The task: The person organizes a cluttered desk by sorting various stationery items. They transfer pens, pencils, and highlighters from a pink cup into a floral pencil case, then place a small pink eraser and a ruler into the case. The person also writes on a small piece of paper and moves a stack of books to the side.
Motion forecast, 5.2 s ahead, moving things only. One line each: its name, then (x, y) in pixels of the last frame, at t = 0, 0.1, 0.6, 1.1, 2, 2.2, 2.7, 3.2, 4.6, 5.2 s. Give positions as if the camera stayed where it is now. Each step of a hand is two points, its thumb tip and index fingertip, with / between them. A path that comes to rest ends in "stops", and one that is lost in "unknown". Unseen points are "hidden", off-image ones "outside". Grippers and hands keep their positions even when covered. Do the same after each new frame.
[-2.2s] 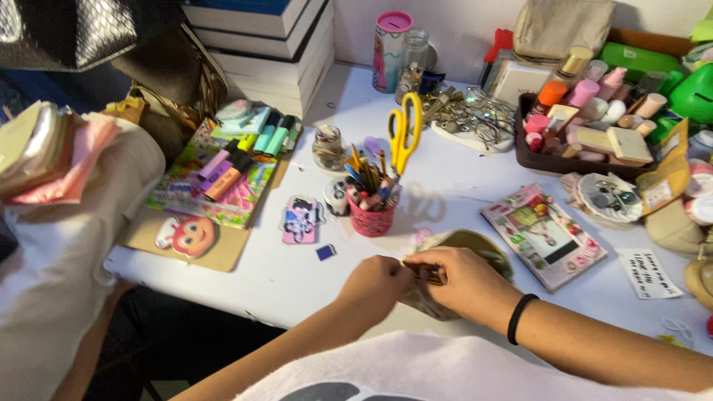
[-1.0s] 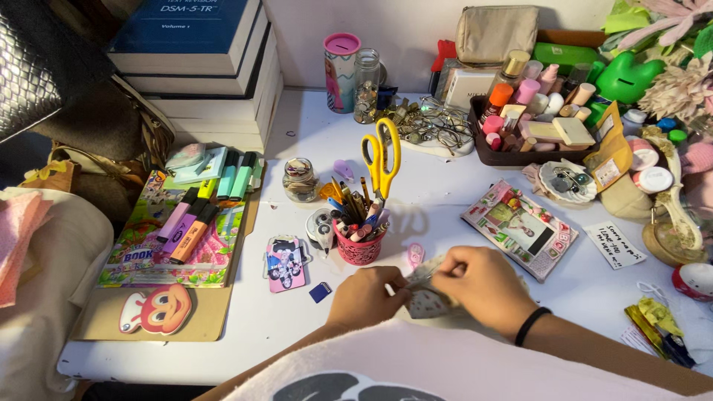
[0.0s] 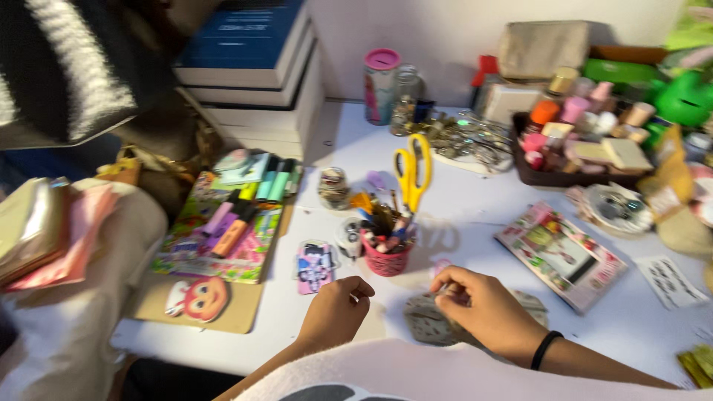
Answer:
small pink and teal packet: (234, 160) (234, 160) (234, 160) (234, 160) (241, 157) (237, 162) (249, 194) (351, 243) (618, 244) (689, 195)
left hand: (363, 300)/(367, 295) (344, 298)/(349, 293) (264, 271)/(271, 265) (238, 197)/(230, 171) (249, 166)/(234, 147) (240, 177)/(230, 158) (250, 200)/(247, 189) (333, 249)/(337, 224) (602, 246)/(600, 256) (610, 265)/(606, 273)
right hand: (438, 303)/(436, 296) (410, 300)/(405, 287) (296, 251)/(284, 229) (275, 199)/(273, 177) (277, 188)/(276, 168) (277, 192)/(278, 173) (296, 200)/(299, 188) (391, 225)/(379, 229) (651, 251)/(632, 252) (695, 211)/(686, 203)

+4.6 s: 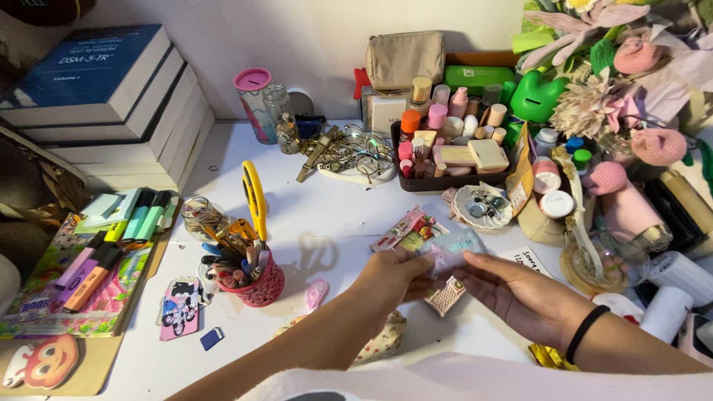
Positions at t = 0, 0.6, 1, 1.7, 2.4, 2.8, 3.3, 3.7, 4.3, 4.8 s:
small pink and teal packet: (451, 252) (518, 194) (571, 177) hidden hidden hidden hidden hidden hidden hidden
left hand: (429, 258)/(434, 267) (443, 275)/(448, 282) (449, 272)/(451, 275) (440, 275)/(440, 274) (427, 288)/(428, 286) (405, 290)/(406, 285) (345, 314)/(349, 307) (292, 328)/(298, 320) (159, 323)/(173, 315) (161, 330)/(170, 282)
right hand: (477, 256)/(466, 258) (519, 210)/(519, 201) (569, 189)/(584, 182) (544, 206)/(553, 189) (551, 215)/(539, 191) (554, 208)/(542, 178) (466, 281)/(464, 249) (381, 306)/(364, 275) (265, 312)/(276, 273) (255, 324)/(273, 288)

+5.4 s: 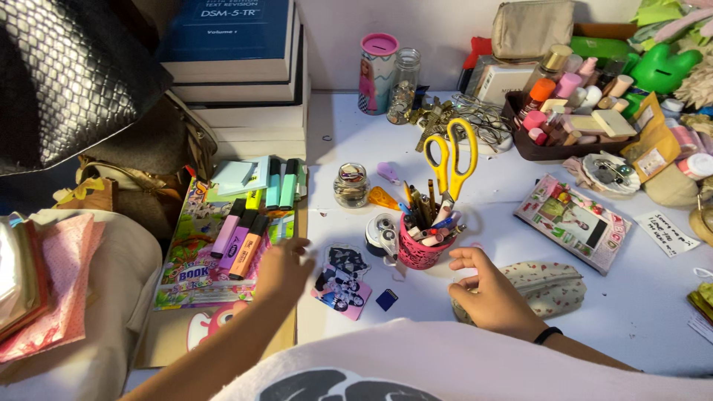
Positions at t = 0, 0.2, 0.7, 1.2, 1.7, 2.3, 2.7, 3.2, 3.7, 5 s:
bunch of pink, purple and orange highlighters: (238, 238) (244, 227) (271, 235) (294, 273) stops
bunch of teal, green and yellow highlighters: (275, 185) (275, 185) (275, 185) (275, 185) (275, 185) (297, 193) (308, 203) (317, 208) (353, 279) (346, 301)
large light blue sticky note pack: (245, 176) (245, 176) (245, 176) (252, 176) (266, 189) (283, 249) stops
small light blue sticky note pad: (234, 174) (234, 174) (234, 174) (238, 171) (256, 190) (244, 240) stops
left hand: (311, 258)/(305, 243) (272, 248)/(248, 219) (284, 256)/(257, 229) (268, 203)/(260, 167) (262, 218)/(257, 173) (277, 195)/(288, 168) (287, 207)/(312, 190) (313, 229)/(305, 195) (351, 288)/(342, 245) (343, 130)/(335, 113)
right hand: (452, 291)/(454, 257) (448, 291)/(448, 257) (445, 288)/(445, 257) (447, 290)/(448, 263) (434, 292)/(431, 262) (420, 296)/(413, 271) (426, 299)/(420, 273) (424, 298)/(418, 272) (430, 299)/(426, 274) (495, 116)/(511, 117)

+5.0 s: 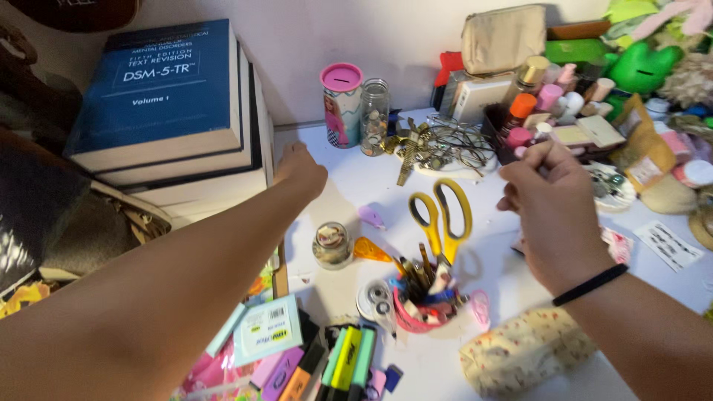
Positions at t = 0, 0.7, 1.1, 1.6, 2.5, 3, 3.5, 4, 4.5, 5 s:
clear plastic ruler: hidden hidden hidden hidden hidden (385, 201) (515, 179) outside (630, 220) (518, 221)
left hand: (314, 171)/(303, 150) (310, 156)/(302, 139) (306, 151)/(299, 139) (302, 134)/(295, 128) (301, 156)/(297, 154) (297, 236)/(298, 243) (430, 295)/(434, 293) (449, 265)/(401, 222) (436, 263)/(411, 233) (340, 333)/(338, 306)
right hand: (503, 167)/(524, 171) (422, 156)/(422, 151) (418, 157)/(417, 157) (415, 160)/(414, 161) (438, 170)/(430, 168) (492, 171)/(483, 163) (449, 269)/(430, 252) (611, 236)/(612, 233) (521, 277)/(531, 278) (474, 283)/(480, 288)

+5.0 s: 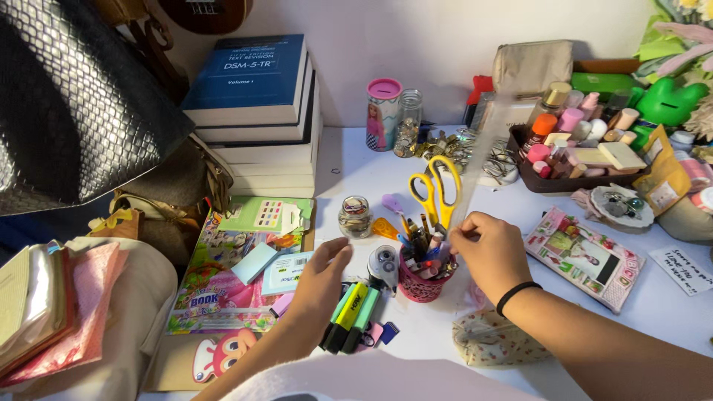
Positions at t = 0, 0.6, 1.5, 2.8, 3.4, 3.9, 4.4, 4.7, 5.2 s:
clear plastic ruler: (477, 173) (481, 176) (457, 175) (472, 162) stops
pink-lidded Barbie coin bank: (382, 115) (382, 115) (382, 115) (374, 111) (347, 141) (315, 167) (387, 249) (474, 280) (631, 253)
left hand: (346, 252)/(349, 244) (350, 267)/(352, 260) (341, 261)/(344, 257) (367, 120)/(369, 117) (335, 152)/(329, 149) (305, 191)/(303, 177) (363, 254)/(364, 237) (464, 257)/(456, 218) (661, 244)/(559, 170)
right hand: (454, 234)/(459, 241) (447, 234)/(454, 232) (449, 247)/(453, 251) (477, 220)/(475, 221) (475, 222)/(477, 215) (392, 247)/(400, 208) (386, 302)/(413, 215) (460, 311)/(485, 248) (580, 287)/(581, 231)

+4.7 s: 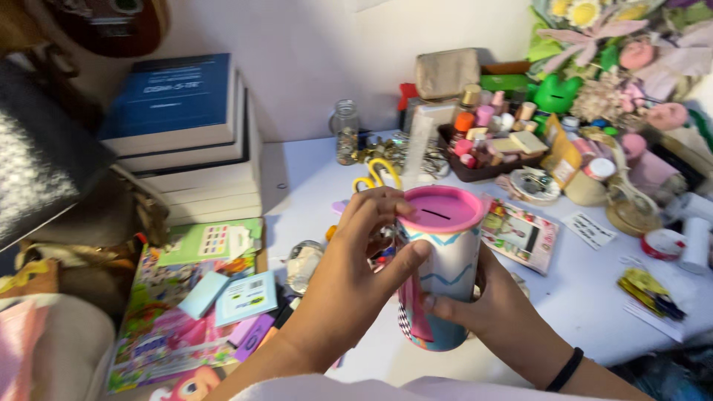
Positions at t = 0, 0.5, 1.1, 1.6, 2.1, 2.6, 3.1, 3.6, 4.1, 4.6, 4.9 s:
clear plastic ruler: (419, 150) (419, 150) (419, 150) (419, 150) (419, 150) (419, 150) (419, 150) (419, 150) (419, 150) (419, 150) (408, 174)
pink-lidded Barbie coin bank: (438, 267) (564, 222) (550, 153) (424, 87) (404, 96) (410, 105) stops
left hand: (427, 249)/(414, 215) (577, 213)/(492, 163) (541, 140)/(473, 141) (426, 91)/(383, 88) (408, 102)/(375, 92) (415, 114)/(385, 101) (389, 136)/(371, 131) (392, 153)/(380, 152) (466, 172)/(459, 163) (377, 290)/(378, 281) (344, 318)/(347, 305)
right hand: (429, 302)/(442, 240) (524, 261)/(517, 214) (526, 189)/(520, 151) (505, 168)/(502, 148) (484, 183)/(478, 167) (477, 196)/(469, 180) (482, 214)/(472, 200) (474, 224)/(463, 210) (482, 226)/(466, 212) (438, 268)/(429, 236) (407, 287)/(414, 241)

